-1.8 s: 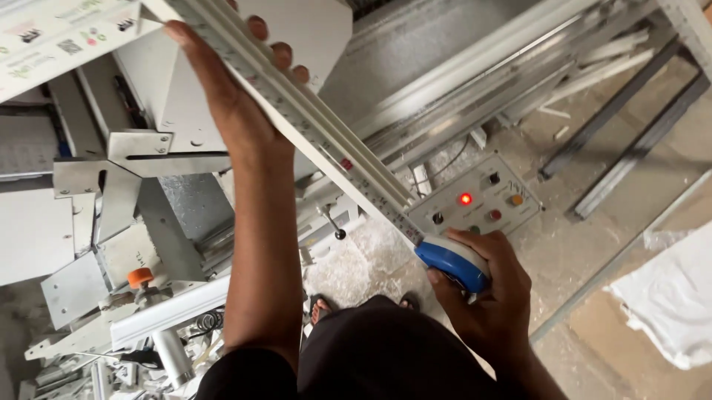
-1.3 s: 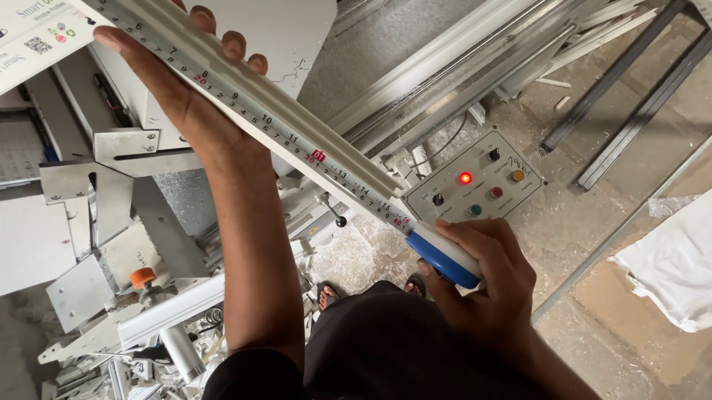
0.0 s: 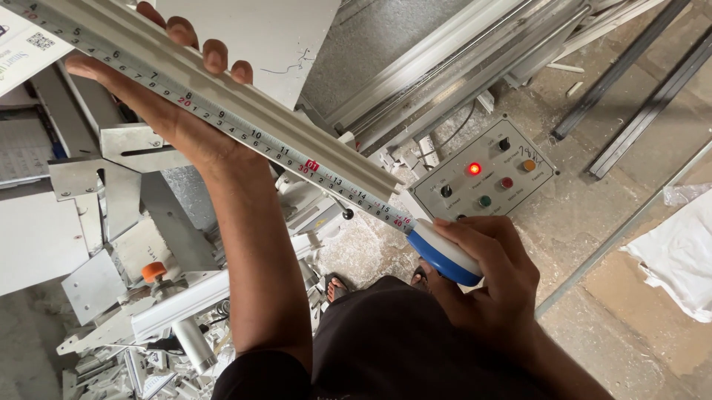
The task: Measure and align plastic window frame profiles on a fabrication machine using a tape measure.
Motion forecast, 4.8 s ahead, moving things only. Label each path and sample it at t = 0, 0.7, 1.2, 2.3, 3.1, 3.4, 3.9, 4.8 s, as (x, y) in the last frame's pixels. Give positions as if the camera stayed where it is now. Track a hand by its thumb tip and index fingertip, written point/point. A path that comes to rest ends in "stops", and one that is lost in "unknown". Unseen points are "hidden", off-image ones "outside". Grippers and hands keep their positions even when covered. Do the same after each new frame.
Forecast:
white mitred window profile: (217, 98) (216, 110) (250, 120) (489, 169) (476, 178) (316, 57) (205, 92) (254, 119)
blue and white tape measure: (445, 254) (441, 251) (457, 239) (711, 158) (616, 189) (488, 214) (469, 259) (469, 263)
left hand: (96, 101)/(144, 6) (101, 119)/(161, 39) (184, 109)/(239, 68) (489, 234)/(460, 170) (482, 235)/(463, 181) (319, 80)/(350, 71) (86, 80)/(173, 50) (169, 93)/(227, 65)
right hand: (426, 256)/(442, 219) (426, 254)/(436, 221) (443, 245)/(457, 213) (691, 182)/(706, 106) (606, 202)/(631, 134) (467, 227)/(486, 183) (447, 263)/(465, 226) (454, 264)/(467, 234)

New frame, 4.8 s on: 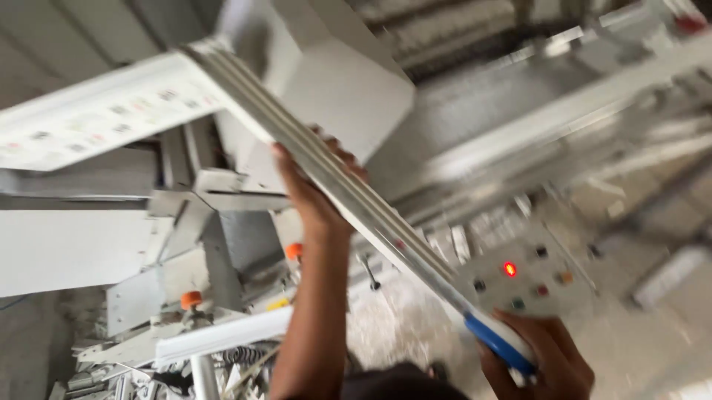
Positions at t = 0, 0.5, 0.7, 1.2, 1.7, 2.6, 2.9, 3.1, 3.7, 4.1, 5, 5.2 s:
white mitred window profile: (328, 178) (440, 223) (486, 250) (503, 269) (506, 270) (489, 232) (498, 272) (499, 277) (500, 276) (466, 219) (432, 233) (456, 257)
blue and white tape measure: (501, 342) (512, 282) (590, 273) (622, 307) (626, 316) (609, 296) (633, 316) (634, 314) (629, 318) (537, 302) (496, 307) (527, 312)
left hand: (273, 150)/(317, 134) (444, 269)/(449, 238) (488, 307)/(481, 252) (499, 319)/(487, 260) (502, 320)/(487, 258) (476, 284)/(460, 230) (491, 325)/(473, 261) (491, 329)/(473, 264) (486, 332)/(470, 265) (472, 272)/(458, 236) (434, 285)/(446, 252) (448, 321)/(458, 261)
right hand: (485, 340)/(500, 313) (493, 295)/(510, 262) (568, 290)/(596, 243) (621, 329)/(641, 276) (618, 335)/(641, 283) (592, 306)/(608, 265) (630, 339)/(636, 293) (632, 334)/(635, 285) (626, 334)/(633, 284) (533, 316)/(547, 276) (475, 310)/(496, 285) (493, 316)/(532, 282)

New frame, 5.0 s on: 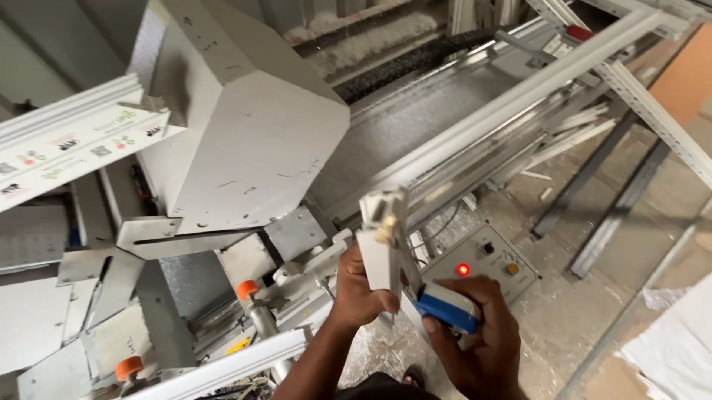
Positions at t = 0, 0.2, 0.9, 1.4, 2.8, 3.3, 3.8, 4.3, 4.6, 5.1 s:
white mitred window profile: (382, 247) (407, 266) (411, 278) (415, 280) (412, 264) (413, 272) (319, 204) (274, 196) (261, 202) (254, 209)
blue and white tape measure: (448, 308) (471, 310) (497, 312) (492, 316) (496, 306) (493, 306) (429, 324) (437, 338) stops
left hand: (389, 298)/(398, 262) (407, 330)/(410, 269) (412, 334)/(406, 271) (414, 335)/(408, 275) (416, 313)/(401, 267) (414, 318)/(399, 272) (347, 252)/(363, 231) (229, 189)/(287, 182) (190, 197)/(253, 174) (179, 208)/(244, 185)
right hand: (430, 314)/(445, 287) (443, 320)/(472, 281) (487, 329)/(513, 286) (477, 328)/(502, 284) (481, 325)/(503, 274) (479, 320)/(503, 276) (416, 332)/(428, 301) (421, 341)/(435, 316) stops

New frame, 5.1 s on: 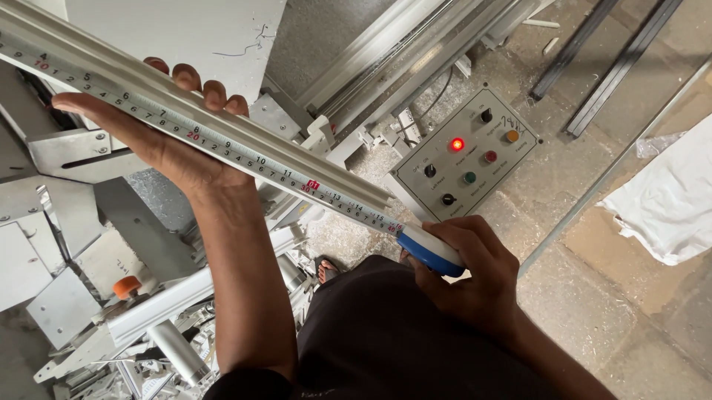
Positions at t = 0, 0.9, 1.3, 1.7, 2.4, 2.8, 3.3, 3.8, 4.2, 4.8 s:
white mitred window profile: (189, 120) (199, 229) (168, 212) (158, 200) (147, 203) (145, 202) (152, 205) (151, 207) (153, 208) (159, 202)
blue and white tape measure: (431, 250) (500, 177) (475, 189) (465, 220) (475, 223) (490, 190) (503, 189) (512, 176) (517, 163) (494, 172)
left hand: (84, 129)/(160, 87) (244, 215)/(214, 195) (207, 209)/(180, 190) (198, 172)/(203, 187) (184, 174)/(187, 187) (183, 172)/(187, 185) (185, 179)/(189, 188) (184, 183)/(189, 189) (186, 183)/(190, 191) (182, 197)/(152, 196)
right hand: (409, 257)/(427, 227) (506, 174)/(502, 148) (489, 153)/(473, 169) (451, 188)/(455, 194) (447, 203)/(464, 203) (472, 167)/(491, 165) (485, 166)/(510, 146) (488, 162)/(514, 139) (491, 150)/(515, 133) (458, 200)/(462, 186)

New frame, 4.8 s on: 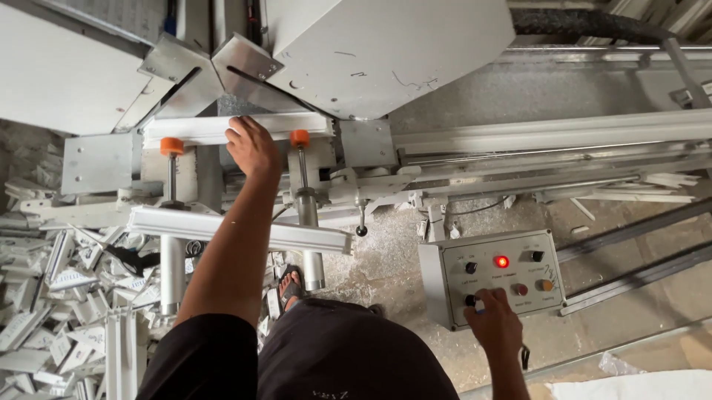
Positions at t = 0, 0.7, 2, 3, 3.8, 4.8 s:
white mitred window profile: (238, 129) (350, 109) (548, 292) (474, 146) (434, 114) (528, 243)
blue and white tape measure: (513, 306) (490, 299) outside (535, 377) (542, 397) (526, 347)
left hand: (258, 139)/(238, 120) (315, 149)/(312, 103) (526, 353)/(537, 294) (454, 34)/(501, 51) (368, 24)/(450, 48) (524, 312)/(524, 265)
right hand: (470, 307)/(479, 298) (504, 298)/(493, 278) outside (509, 361)/(555, 358) (508, 371)/(570, 375) (508, 346)/(537, 331)

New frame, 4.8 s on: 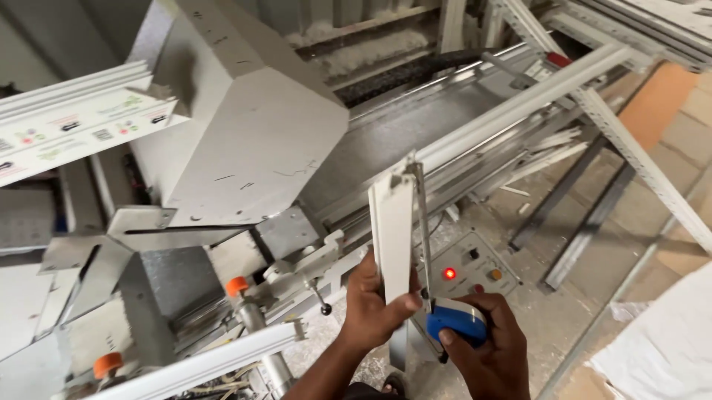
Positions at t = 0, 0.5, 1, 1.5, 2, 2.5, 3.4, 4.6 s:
white mitred window profile: (395, 244) (448, 276) (446, 285) (385, 254) (440, 284) (441, 285) (416, 261) (266, 202)
blue and white tape measure: (457, 323) (537, 282) (547, 295) (500, 289) (535, 292) (538, 293) (464, 311) (440, 346)
left hand: (419, 299)/(408, 261) (442, 335)/(428, 284) (443, 338)/(426, 286) (417, 317)/(410, 281) (435, 330)/(416, 285) (434, 329)/(413, 284) (426, 316)/(409, 273) (218, 188)/(271, 180)
right hand: (445, 331)/(458, 304) (526, 299)/(539, 262) (559, 311)/(556, 263) (508, 303)/(509, 263) (547, 308)/(548, 262) (546, 308)/(547, 262) (456, 321)/(468, 288) (424, 350)/(440, 318)

